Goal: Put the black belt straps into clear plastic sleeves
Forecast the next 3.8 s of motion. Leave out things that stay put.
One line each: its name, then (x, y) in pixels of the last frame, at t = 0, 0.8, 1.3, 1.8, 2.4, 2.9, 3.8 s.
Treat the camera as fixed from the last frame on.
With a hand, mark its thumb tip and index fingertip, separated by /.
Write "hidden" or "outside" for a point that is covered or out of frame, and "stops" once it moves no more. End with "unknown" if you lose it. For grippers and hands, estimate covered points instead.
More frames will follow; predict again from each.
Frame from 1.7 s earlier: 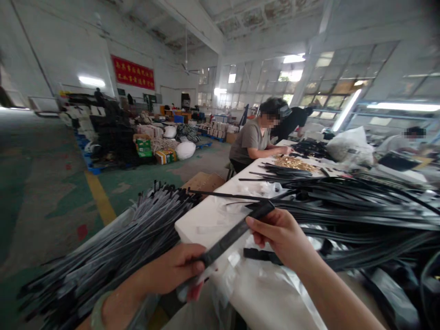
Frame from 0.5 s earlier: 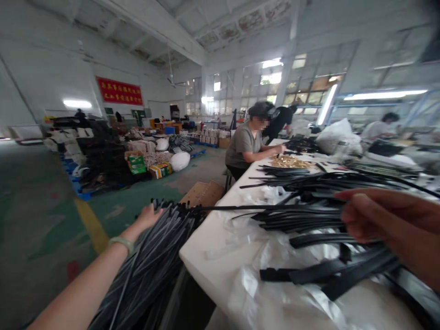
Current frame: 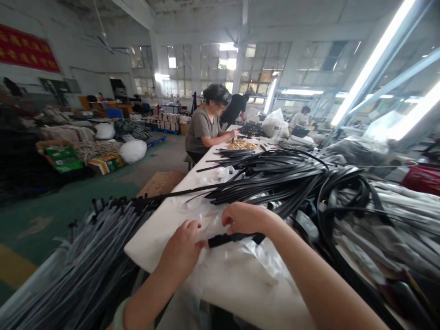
clear plastic sleeve: (205, 229) (173, 223) (139, 228) (186, 308) (173, 282) (177, 266) (173, 286)
black belt strap: hidden hidden hidden hidden hidden (266, 199) (257, 212)
left hand: (203, 241)/(204, 232) (147, 229)/(152, 224) (83, 257)/(91, 241) (152, 302)/(154, 258) (188, 253)/(183, 236) (187, 246)/(186, 234) (183, 242)/(177, 226)
right hand: (230, 233)/(225, 228) (207, 208)/(208, 210) (218, 199)/(221, 197) (206, 236)/(204, 227) (206, 234)/(206, 232) (219, 208)/(214, 203) (218, 211)/(216, 215)

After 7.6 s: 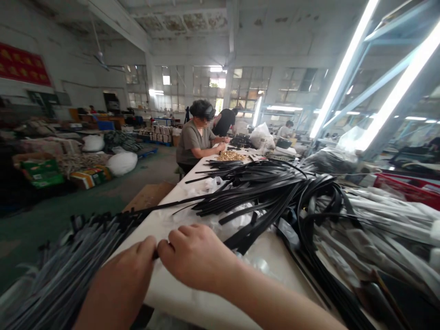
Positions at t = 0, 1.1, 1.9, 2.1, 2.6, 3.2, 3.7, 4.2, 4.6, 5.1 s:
clear plastic sleeve: (150, 261) (153, 265) (30, 315) outside hidden hidden hidden hidden hidden hidden
black belt strap: (199, 247) (176, 243) (30, 315) outside hidden hidden hidden hidden hidden hidden
clear plastic sleeve: hidden hidden hidden hidden hidden hidden (168, 243) (167, 239) (207, 197) (218, 218)
black belt strap: hidden hidden hidden hidden hidden hidden (255, 198) (242, 231) (259, 189) (270, 207)
left hand: (136, 261)/(147, 265) (164, 250)/(162, 255) (30, 317)/(68, 280) outside unknown
right hand: (174, 247)/(176, 249) (171, 249)/(165, 246) (184, 231)/(180, 227) (184, 231)/(179, 220) (208, 201)/(210, 196) (225, 207)/(223, 206) (222, 211)/(219, 214) (182, 231)/(177, 219) (218, 184)/(219, 185) (239, 208)/(240, 219)

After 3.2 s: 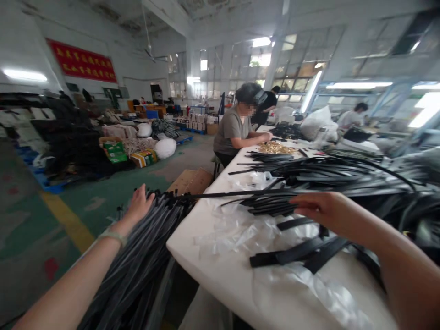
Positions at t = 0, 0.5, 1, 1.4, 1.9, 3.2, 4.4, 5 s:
clear plastic sleeve: hidden (222, 233) (232, 234) (273, 195) (280, 220) (284, 225) (277, 216) (278, 222)
black belt strap: hidden (343, 206) (330, 249) (364, 198) (373, 224) (368, 231) (375, 220) (389, 226)
left hand: (154, 195)/(145, 185) (207, 237)/(208, 231) (228, 228)/(222, 219) (283, 182)/(273, 181) (287, 211)/(284, 200) (291, 218)/(297, 206) (283, 207)/(295, 202) (292, 214)/(299, 206)
right hand: (295, 211)/(289, 207) (287, 213)/(281, 215) (248, 230)/(239, 215) (294, 183)/(292, 184) (315, 215)/(316, 229) (310, 218)/(313, 227) (323, 214)/(321, 216) (359, 223)/(339, 222)

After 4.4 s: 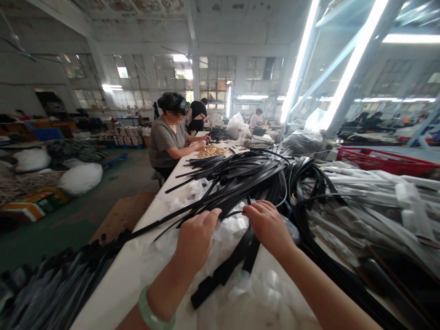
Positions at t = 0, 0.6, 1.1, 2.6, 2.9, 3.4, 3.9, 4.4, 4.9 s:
clear plastic sleeve: (210, 234) (212, 239) (189, 230) (173, 194) (203, 236) (195, 230) (185, 225) (182, 240) (183, 220)
black belt strap: (272, 206) (279, 208) (264, 228) (273, 195) (260, 228) (259, 222) (250, 214) (249, 228) (242, 232)
left hand: (211, 222)/(220, 212) (221, 225)/(225, 214) (227, 231)/(230, 222) unknown
right hand: (243, 214)/(243, 215) (264, 213)/(254, 217) (232, 235)/(226, 231) (270, 194)/(268, 202) (225, 234)/(223, 233) (243, 223)/(238, 222) (243, 222)/(235, 216) (234, 232)/(230, 227) (231, 232)/(224, 230)

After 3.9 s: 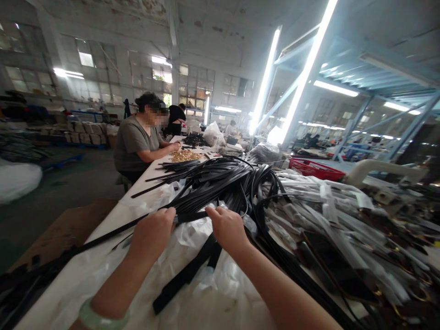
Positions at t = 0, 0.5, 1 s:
clear plastic sleeve: (151, 229) (147, 246) (149, 224)
black belt strap: (217, 214) (215, 226) (208, 230)
left hand: (172, 221)/(175, 224) (188, 227)/(188, 227) (192, 243)/(206, 209)
right hand: (210, 222)/(203, 217) (202, 231)/(198, 227) (198, 229)/(192, 229)

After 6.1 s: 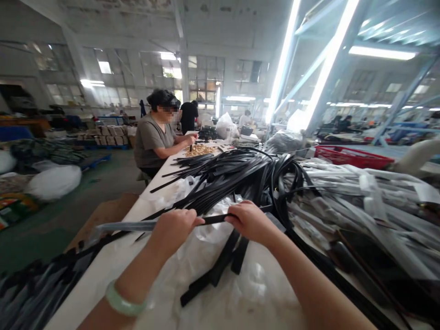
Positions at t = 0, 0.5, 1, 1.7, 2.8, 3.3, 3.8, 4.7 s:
clear plastic sleeve: (134, 226) (115, 236) (118, 234) (132, 231) (135, 235) (132, 238) (139, 240) (140, 251)
black belt strap: (214, 219) (213, 219) (213, 212) (216, 216) (216, 223) (213, 225) (213, 235) (199, 247)
left hand: (204, 219)/(192, 224) (202, 220)/(193, 220) (194, 222)/(186, 219) (206, 223)/(194, 218) (210, 222)/(204, 221) (215, 234)/(205, 220) (222, 244)/(212, 224) (219, 256)/(228, 227)
right hand: (221, 219)/(227, 224) (226, 217)/(231, 222) (242, 207)/(244, 213) (238, 210)/(244, 213) (227, 227)/(232, 227) (227, 227)/(229, 225) (215, 239)/(222, 245) (202, 253)/(206, 247)

